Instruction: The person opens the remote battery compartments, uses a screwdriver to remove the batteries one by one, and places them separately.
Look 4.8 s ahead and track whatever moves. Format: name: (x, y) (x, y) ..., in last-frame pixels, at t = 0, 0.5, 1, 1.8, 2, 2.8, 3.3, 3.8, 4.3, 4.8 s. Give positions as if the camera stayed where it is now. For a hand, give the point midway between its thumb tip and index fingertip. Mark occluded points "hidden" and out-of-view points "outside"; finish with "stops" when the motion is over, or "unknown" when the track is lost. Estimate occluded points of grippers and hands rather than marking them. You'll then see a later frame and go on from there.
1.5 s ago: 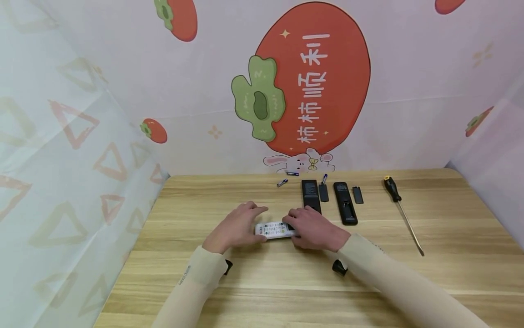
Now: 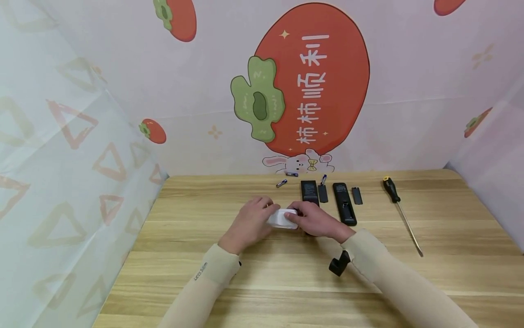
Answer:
right hand: (281, 217) (293, 211) (298, 214) (295, 219) (294, 220) (289, 224) (281, 227) (274, 229) stops

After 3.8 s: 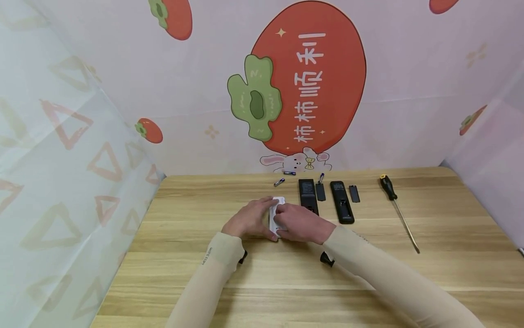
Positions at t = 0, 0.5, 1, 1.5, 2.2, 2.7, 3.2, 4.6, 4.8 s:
white battery cover: (277, 223) (277, 223) hidden hidden (279, 211) (287, 196) (291, 193) stops
right hand: (272, 228) (273, 227) (271, 230) (270, 230) (273, 216) (284, 195) (288, 192) (308, 194) (319, 192)

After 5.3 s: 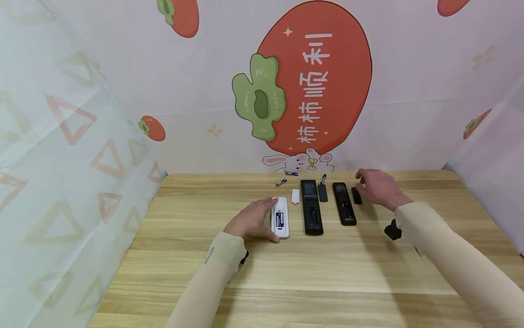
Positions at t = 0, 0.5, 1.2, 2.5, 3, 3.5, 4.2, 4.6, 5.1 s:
black and yellow screwdriver: (399, 207) (399, 207) (399, 208) (389, 195) (374, 182) (367, 181) (362, 178) (359, 178) (350, 181)
right hand: (355, 182) (383, 181) (389, 196) (376, 183) (369, 173) (365, 166) (359, 170) (357, 173) (346, 176)

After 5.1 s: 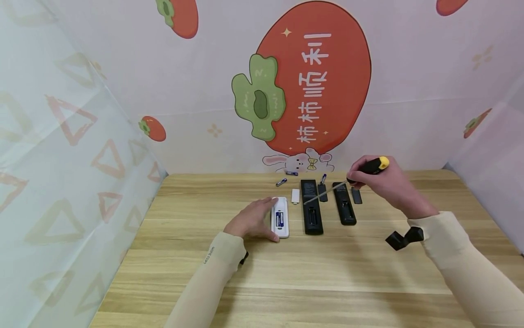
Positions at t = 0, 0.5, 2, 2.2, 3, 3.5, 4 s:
black and yellow screwdriver: (348, 180) (334, 190) (311, 194) (307, 192) (294, 193) (292, 194) (289, 194)
right hand: (345, 175) (330, 185) (306, 189) (302, 188) (287, 194) (284, 197) (282, 196)

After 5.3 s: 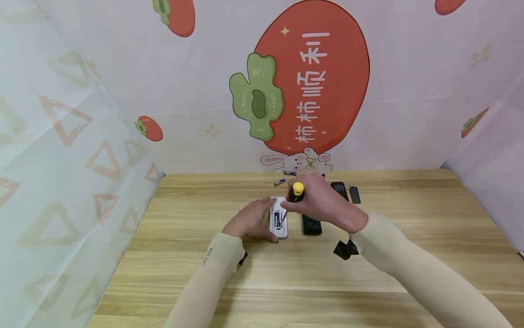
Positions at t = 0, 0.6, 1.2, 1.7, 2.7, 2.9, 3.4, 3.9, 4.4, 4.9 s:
black and yellow screwdriver: (291, 202) (293, 214) (293, 217) (296, 211) (297, 203) (297, 202) (295, 203) (294, 207) (285, 201) (287, 202)
blue and silver battery: (280, 219) (279, 219) (252, 276) stops
right hand: (283, 206) (285, 220) (285, 222) (289, 217) (290, 205) (290, 205) (288, 206) (285, 214) (277, 206) (280, 205)

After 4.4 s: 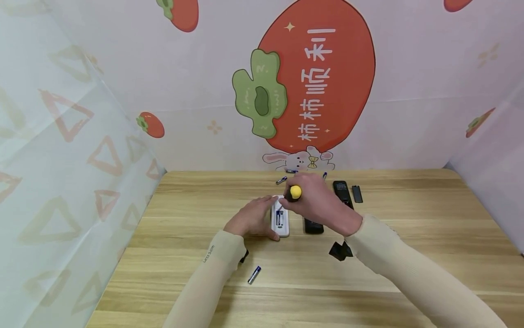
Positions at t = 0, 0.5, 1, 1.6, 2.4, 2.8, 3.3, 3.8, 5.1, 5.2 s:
black and yellow screwdriver: (287, 200) (290, 200) (301, 193) (303, 200) (302, 196) (310, 193) stops
blue and silver battery: (278, 218) (278, 218) (278, 218) (278, 217) (278, 218) (277, 217) (278, 217) (277, 217) (280, 162) (282, 170)
right hand: (279, 205) (282, 204) (294, 192) (295, 202) (296, 198) (306, 192) (306, 193) (310, 188) (311, 183) (311, 182)

